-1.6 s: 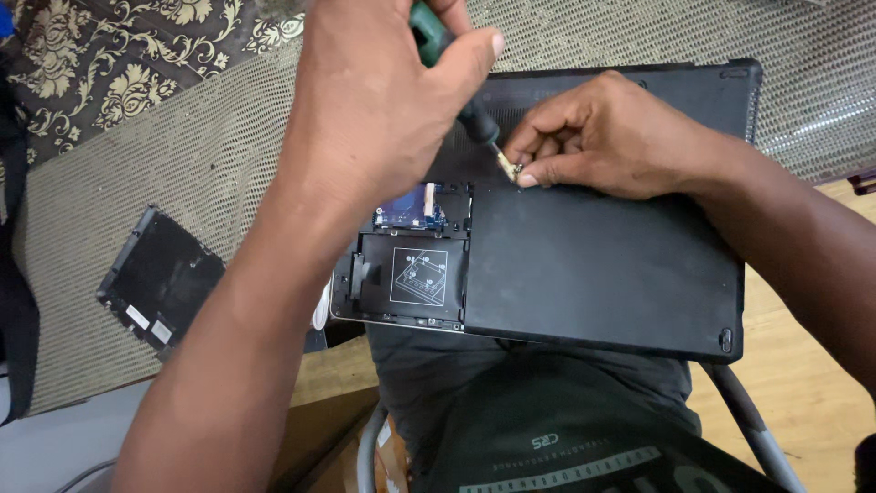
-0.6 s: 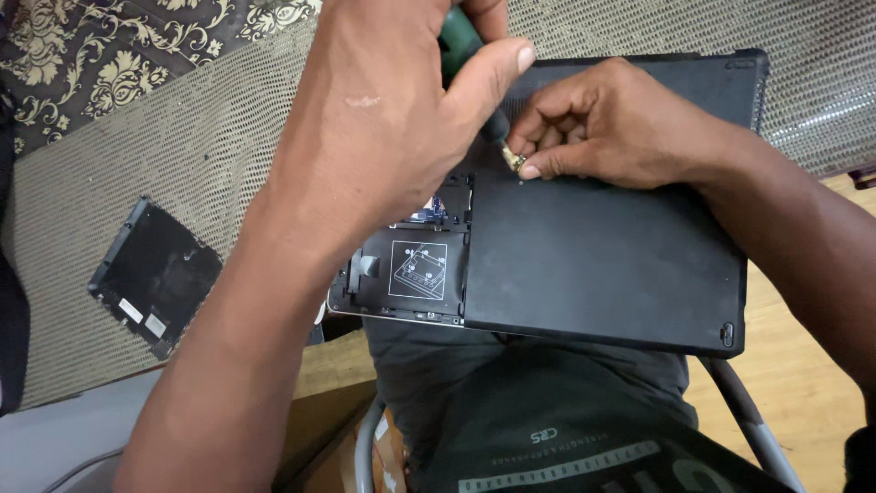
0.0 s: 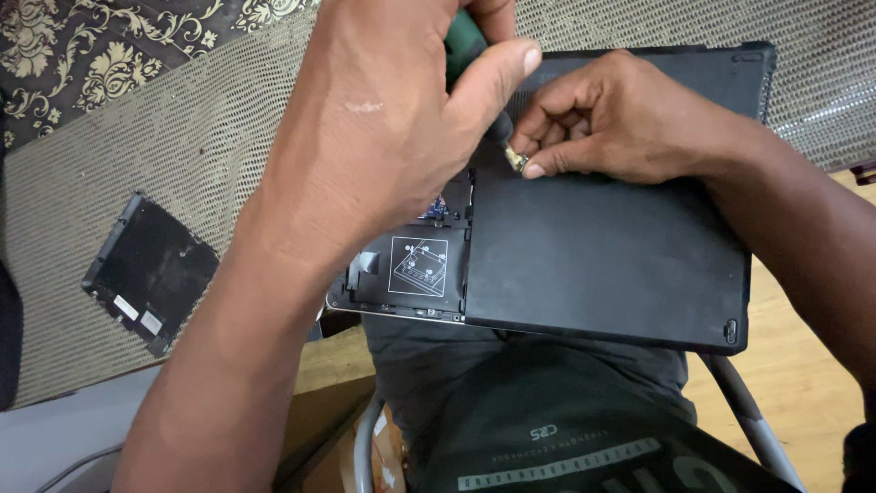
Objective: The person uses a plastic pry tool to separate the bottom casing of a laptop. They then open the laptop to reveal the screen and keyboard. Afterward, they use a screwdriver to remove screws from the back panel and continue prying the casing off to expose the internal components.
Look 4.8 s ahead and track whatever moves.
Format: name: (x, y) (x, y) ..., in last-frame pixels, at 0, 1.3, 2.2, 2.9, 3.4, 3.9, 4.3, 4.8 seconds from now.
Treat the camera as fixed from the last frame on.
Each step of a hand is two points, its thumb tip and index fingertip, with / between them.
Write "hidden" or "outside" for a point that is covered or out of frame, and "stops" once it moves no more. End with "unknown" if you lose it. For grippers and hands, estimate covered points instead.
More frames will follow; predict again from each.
black laptop: (550, 192) (548, 186) (531, 184) (524, 197) (528, 192) stops
green-handled screwdriver: (486, 104) (338, 190) (335, 180) (301, 186) stops
left hand: (526, 56)/(501, 54) (348, 234)/(311, 207) (346, 228)/(312, 199) (321, 237)/(292, 204) (315, 235)/(287, 202) (317, 233)/(294, 205) stops
right hand: (528, 184)/(516, 166) (563, 321)/(541, 273) (539, 335)/(547, 274) (540, 335)/(547, 281) (541, 331)/(549, 276) (541, 333)/(549, 275) (542, 334)/(549, 275) (548, 301)/(553, 255)

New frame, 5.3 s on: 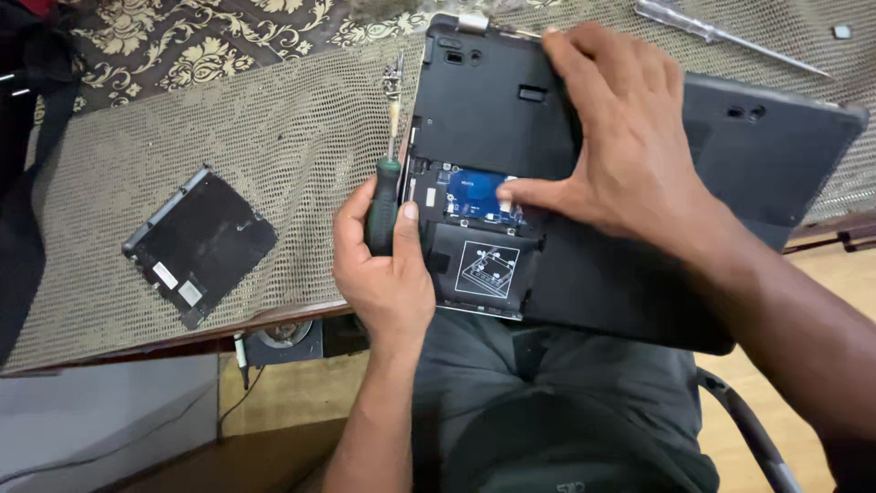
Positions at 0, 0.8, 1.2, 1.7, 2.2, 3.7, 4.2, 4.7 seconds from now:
black laptop: (609, 194) (594, 170) (583, 170) (588, 183) (589, 204) (603, 195) stops
green-handled screwdriver: (389, 166) (379, 169) (376, 165) (373, 166) (479, 79) (358, 107) stops
left hand: (406, 214)/(374, 191) (394, 217)/(363, 195) (391, 219)/(359, 196) (394, 211)/(363, 187) (484, 118)/(460, 115) (582, 168)/(603, 172) (601, 139)/(602, 166) (600, 139)/(599, 166)
right hand: (504, 202)/(550, 45) (453, 172)/(496, 32) (460, 126)/(482, 33) (511, 66)/(489, 54) (510, 8)/(497, 43) (575, 95)/(574, 102) stops

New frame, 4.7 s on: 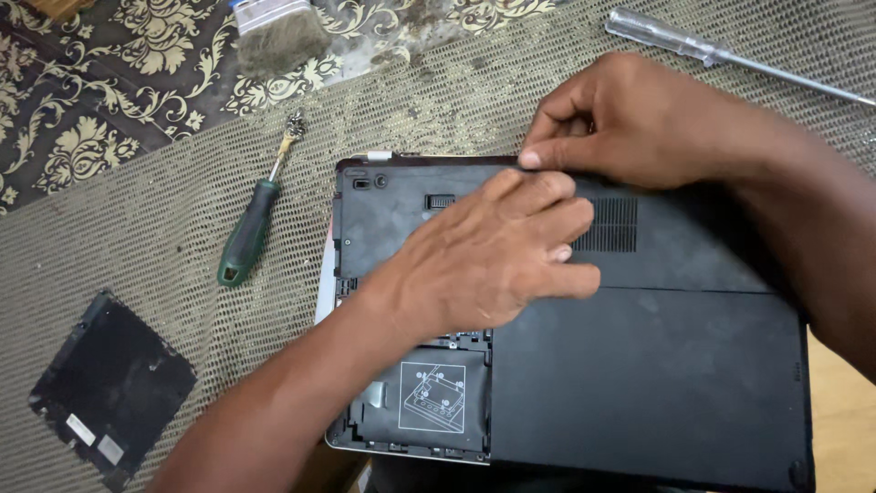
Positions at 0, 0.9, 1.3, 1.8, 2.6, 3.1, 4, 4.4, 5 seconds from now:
left hand: (559, 248)/(560, 282) (577, 259)/(565, 283) (473, 186)/(492, 188) (494, 172)/(455, 167) (511, 155)/(470, 157) (516, 159)/(472, 158) (497, 173)/(467, 170) (491, 188)/(464, 167) (522, 185)/(456, 150)
right hand: (528, 169)/(530, 178) (510, 171)/(520, 178) (499, 163)/(550, 163) (546, 249)/(552, 182) (542, 283)/(538, 165) (554, 284)/(539, 159) (560, 277)/(527, 159) (542, 185)/(545, 161) (522, 150)/(587, 155)

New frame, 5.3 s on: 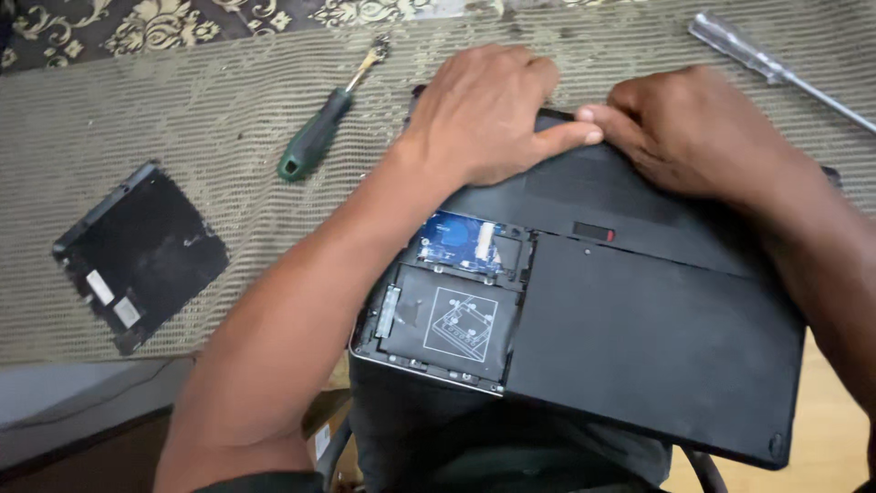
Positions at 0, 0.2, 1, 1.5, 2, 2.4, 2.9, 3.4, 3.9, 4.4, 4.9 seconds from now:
left hand: (599, 138)/(528, 113) (601, 149)/(520, 126) (580, 168)/(521, 125) (584, 162)/(532, 120) (572, 187)/(574, 128) (596, 223)/(604, 248) (622, 221)/(612, 248) (639, 221)/(619, 244) (638, 229)/(616, 248) (608, 183)/(625, 113) (607, 181)/(577, 142)
right hand: (587, 122)/(639, 146) (577, 126)/(617, 152) (719, 286)/(752, 146) (751, 295)/(758, 152) (742, 303)/(769, 143) (835, 194)/(819, 159) (759, 309)/(858, 138) (743, 195)/(736, 137) (699, 190)/(683, 159) (708, 184)/(696, 162) (845, 274)/(836, 250)

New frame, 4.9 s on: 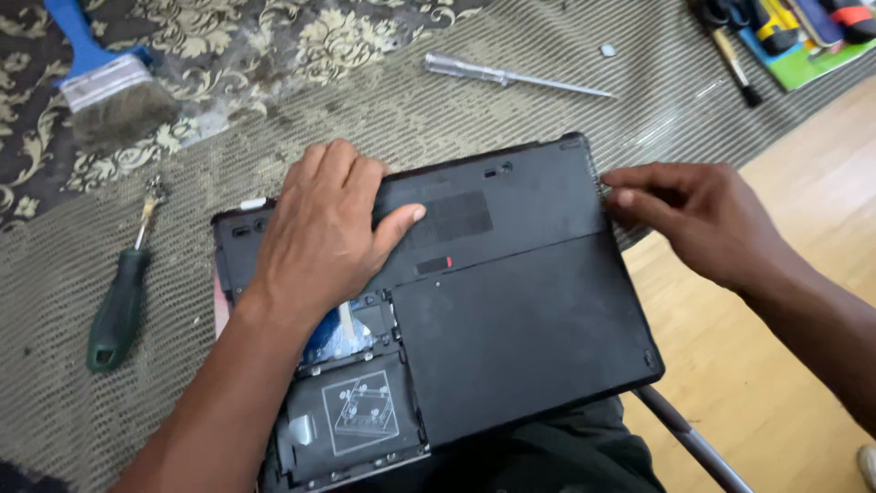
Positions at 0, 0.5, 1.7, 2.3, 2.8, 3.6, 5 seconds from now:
black laptop: (438, 296) (440, 295) (457, 279) (449, 285) (448, 284) (467, 322) (484, 316)
left hand: (419, 219)/(377, 198) (414, 213)/(373, 200) (316, 331)/(311, 211) (324, 331)/(306, 193) (316, 325)/(307, 221) outside/(443, 421) (366, 371)/(319, 314)
right hand: (616, 208)/(606, 191) (579, 199)/(603, 206) (586, 172)/(610, 170) (599, 153)/(606, 195) (598, 141)/(616, 202) (624, 261)/(657, 285) outside/(514, 420)

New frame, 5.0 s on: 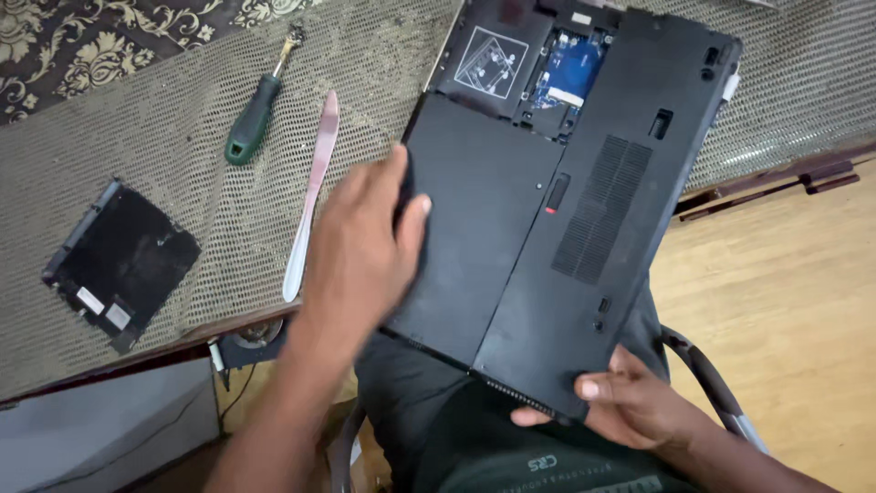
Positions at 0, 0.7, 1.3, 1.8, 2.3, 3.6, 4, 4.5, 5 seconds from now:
black laptop: (547, 189) (532, 196) (529, 202) (512, 159) (497, 143) (501, 134) (489, 126) (512, 140) (494, 139)
left hand: (426, 208)/(399, 150) (599, 438)/(574, 341) (597, 424)/(585, 354) (501, 380)/(479, 317) (463, 331)/(423, 265) (453, 286)/(430, 230) (447, 293)/(424, 246) (436, 322)/(365, 263) (427, 311)/(330, 247)
right hand: (576, 380)/(550, 310) (597, 416)/(531, 348) (586, 407)/(534, 361) (500, 357)/(459, 328) (615, 268)/(607, 113) (561, 259)/(556, 108) (572, 266)/(557, 111) (583, 270)/(566, 117) (611, 263)/(589, 116)

